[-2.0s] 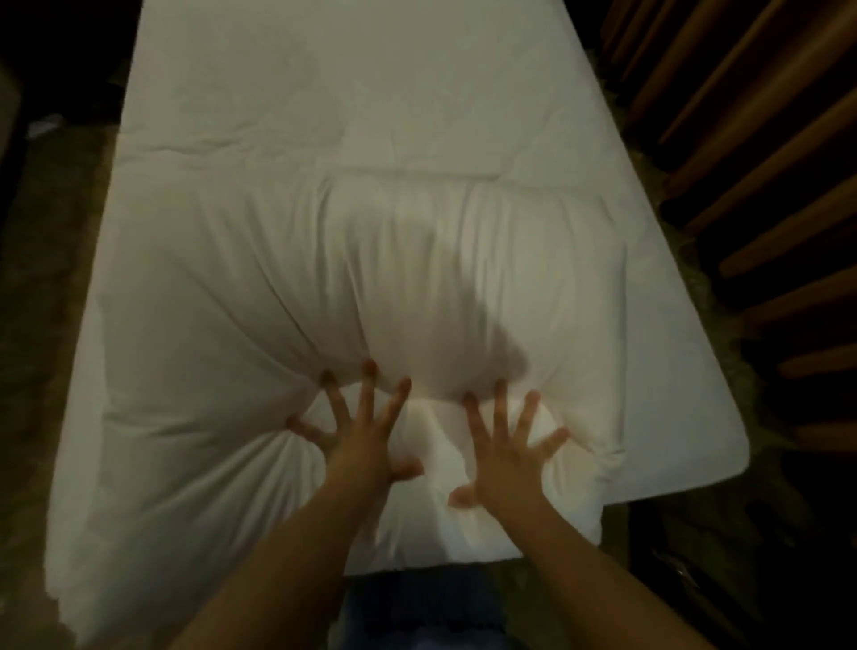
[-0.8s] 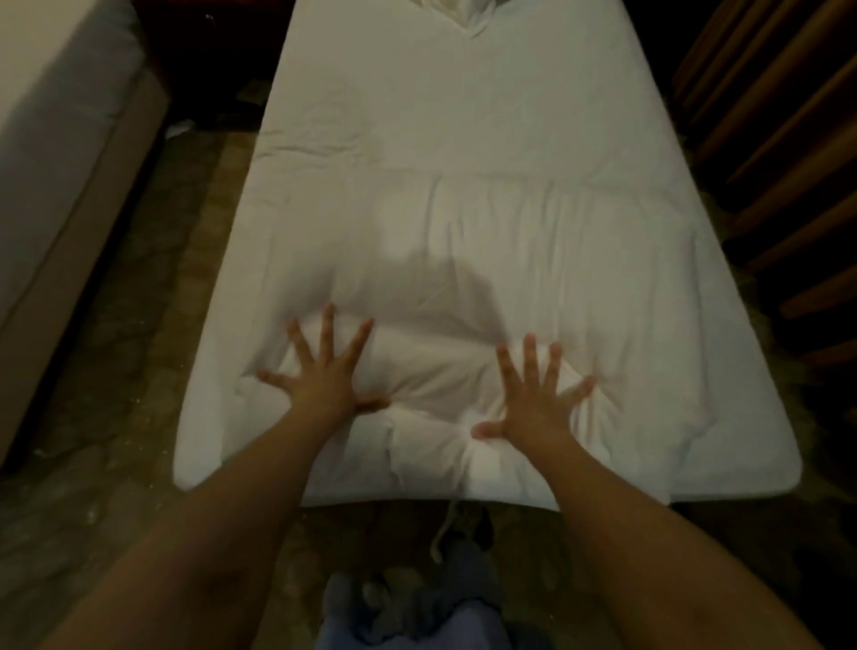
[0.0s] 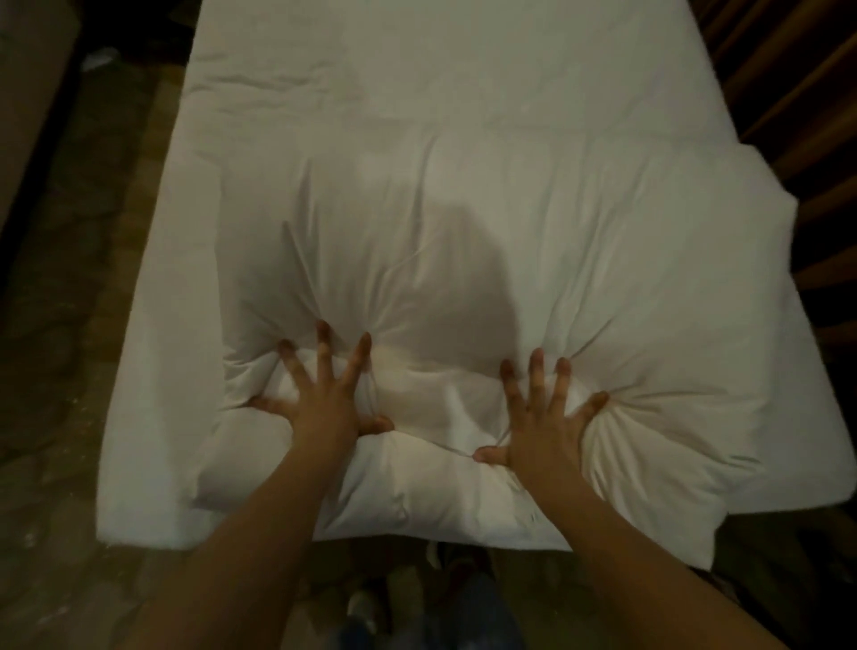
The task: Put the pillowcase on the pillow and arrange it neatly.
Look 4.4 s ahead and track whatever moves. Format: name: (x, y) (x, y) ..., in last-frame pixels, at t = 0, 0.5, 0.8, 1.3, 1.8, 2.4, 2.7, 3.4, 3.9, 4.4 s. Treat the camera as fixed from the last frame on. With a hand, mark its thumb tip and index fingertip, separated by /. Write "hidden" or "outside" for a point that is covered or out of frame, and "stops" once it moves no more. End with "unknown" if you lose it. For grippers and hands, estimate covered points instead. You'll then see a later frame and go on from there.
folded white duvet: (489, 328) (477, 325) (480, 335) (490, 310) (477, 318) (476, 286) (481, 284) (508, 152) (81, 274) outside
left hand: (398, 421)/(364, 330) (359, 462)/(311, 373) (370, 534)/(333, 422) (241, 458)/(284, 394) (288, 518)/(322, 434) (392, 500)/(426, 451) (396, 467)/(423, 437) (419, 94)/(432, 52) outside unknown
right hand: (465, 469)/(504, 363) (567, 572)/(627, 455) (635, 609)/(730, 512) (738, 594)/(718, 502) (654, 588)/(688, 527) (519, 507)/(523, 466) (523, 482)/(523, 455) (677, 195)/(684, 125) outside outside

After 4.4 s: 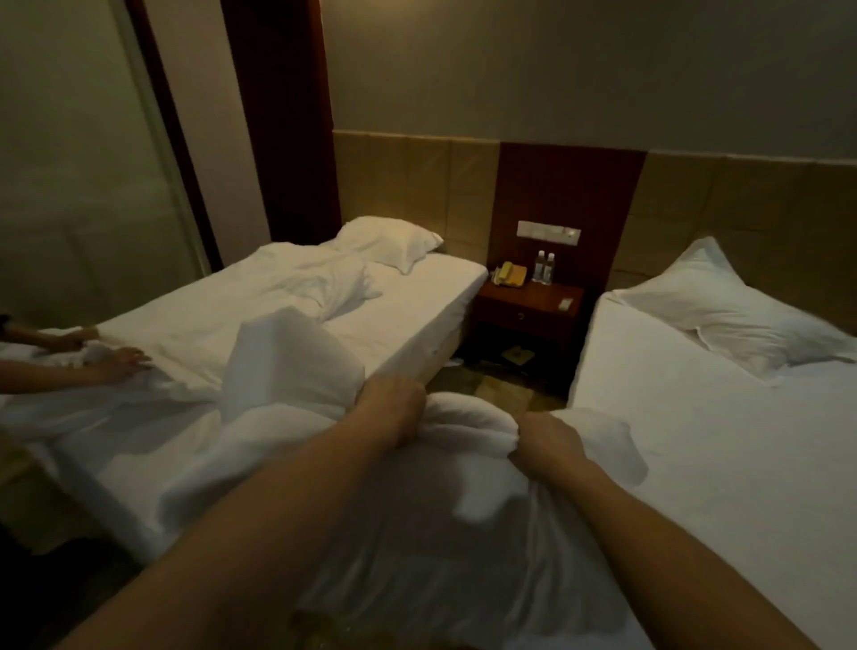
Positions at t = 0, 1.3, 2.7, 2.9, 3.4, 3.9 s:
folded white duvet: (428, 503) (711, 313) (724, 406) (719, 391) (718, 409) (718, 409)
left hand: (410, 415)/(412, 401) (702, 225)/(706, 223) (651, 347)/(658, 356) (687, 349)/(695, 355) (708, 415)/(754, 416) (705, 422)/(749, 423)
right hand: (500, 432)/(504, 430) (759, 241)/(764, 243) (644, 371)/(651, 383) (654, 361)/(665, 371) (710, 419)/(740, 438) (698, 418)/(728, 439)

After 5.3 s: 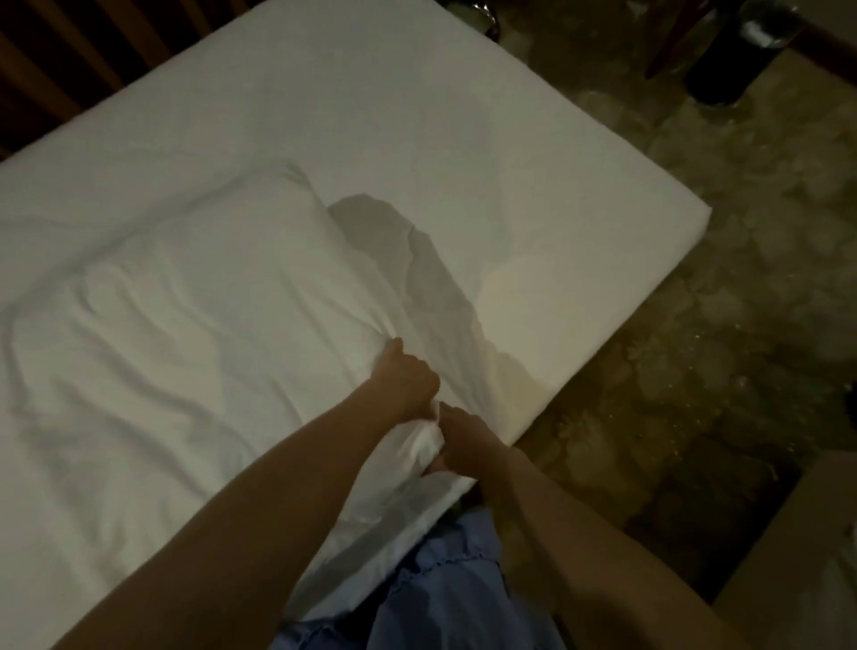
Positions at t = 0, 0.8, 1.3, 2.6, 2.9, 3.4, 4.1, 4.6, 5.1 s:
folded white duvet: (234, 395) (265, 427) (211, 456) (121, 451) (147, 439) (158, 432) stops
left hand: (441, 411)/(415, 394) (541, 401)/(519, 374) (283, 446)/(238, 392) outside outside (138, 451)/(89, 411) (98, 492)/(2, 458) outside outside
right hand: (418, 464)/(425, 408) (496, 433)/(503, 418) (340, 379)/(338, 323) (178, 372)/(190, 301) (174, 399)/(198, 324) (254, 375)/(279, 297) (141, 482)/(69, 389) outside outside

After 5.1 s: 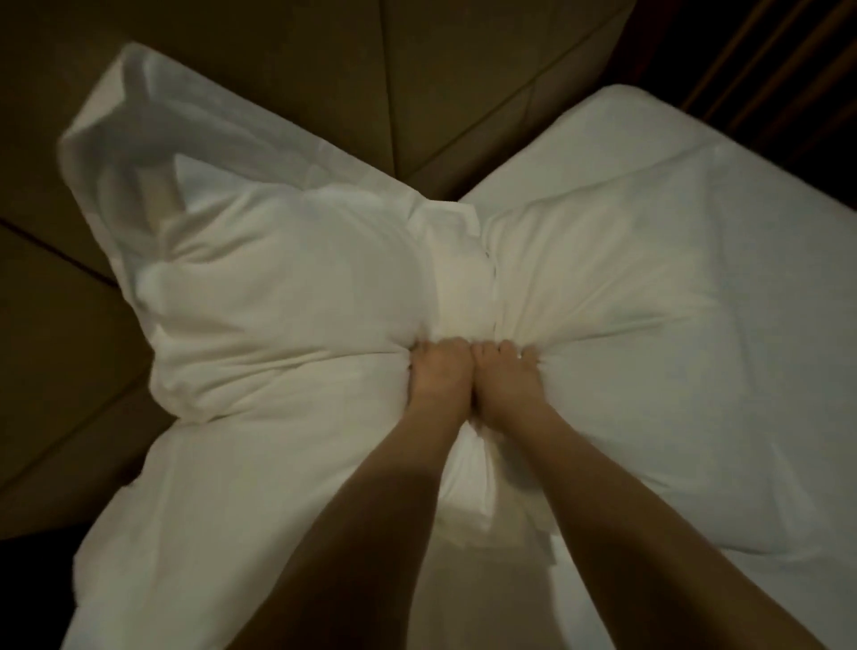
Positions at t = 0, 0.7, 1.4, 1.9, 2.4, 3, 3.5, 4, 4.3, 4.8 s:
white pillow in flanged pillowcase: (435, 342) outside hidden hidden outside outside outside outside outside hidden

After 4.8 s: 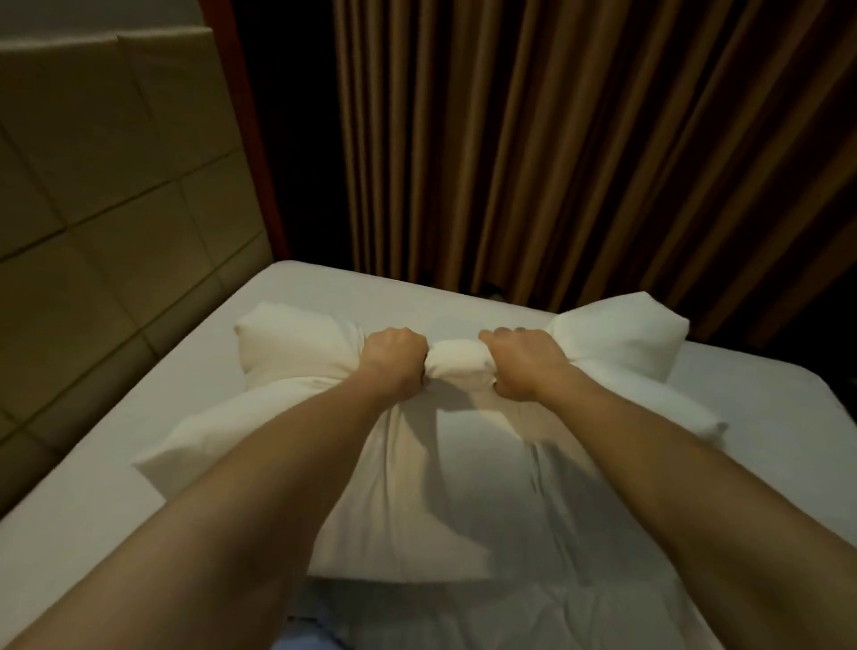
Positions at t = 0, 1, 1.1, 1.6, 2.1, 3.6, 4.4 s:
folded white duvet: (449, 436) (188, 231) (215, 283) (255, 342) (261, 356) (160, 290) (196, 391)
left hand: (417, 371)/(413, 356) (203, 245)/(193, 249) (242, 293)/(231, 298) (304, 369)/(294, 372) (313, 371)/(306, 374) (107, 160)/(72, 157) (224, 339)/(191, 336)
right hand: (492, 375)/(483, 340) (246, 224)/(221, 208) (280, 272)/(259, 261) (337, 356)/(321, 347) (356, 359)/(335, 351) (151, 159)/(131, 153) (248, 330)/(226, 315)

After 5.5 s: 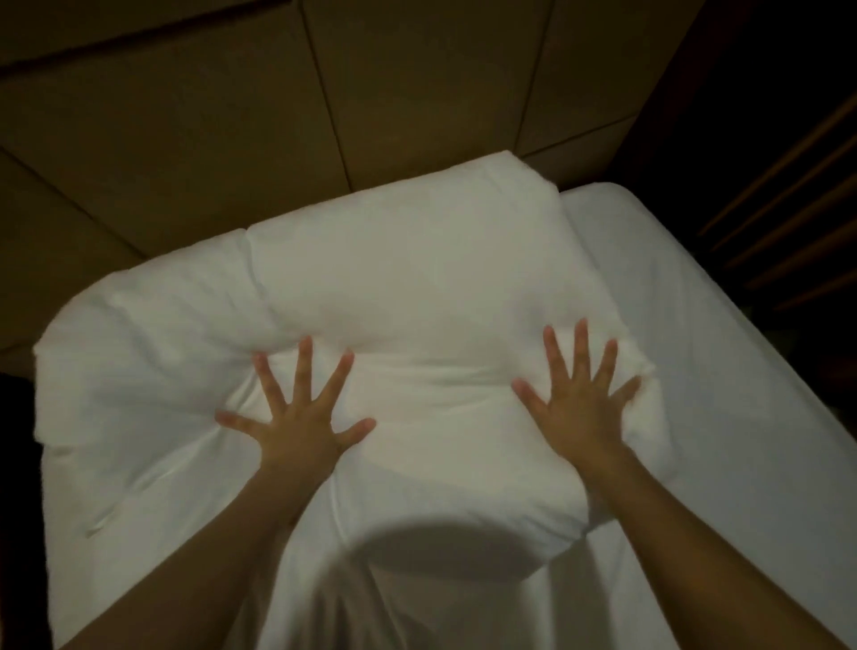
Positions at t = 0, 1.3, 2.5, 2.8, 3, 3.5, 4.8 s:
left hand: (379, 409)/(346, 350) (203, 308)/(149, 278) (406, 465)/(371, 408) (487, 540)/(471, 468) (488, 517)/(457, 451) (354, 539)/(324, 479) outside
right hand: (512, 377)/(550, 325) (381, 257)/(400, 209) (535, 336)/(582, 267) (604, 485)/(651, 449) (627, 452)/(699, 400) (534, 440)/(553, 380) outside

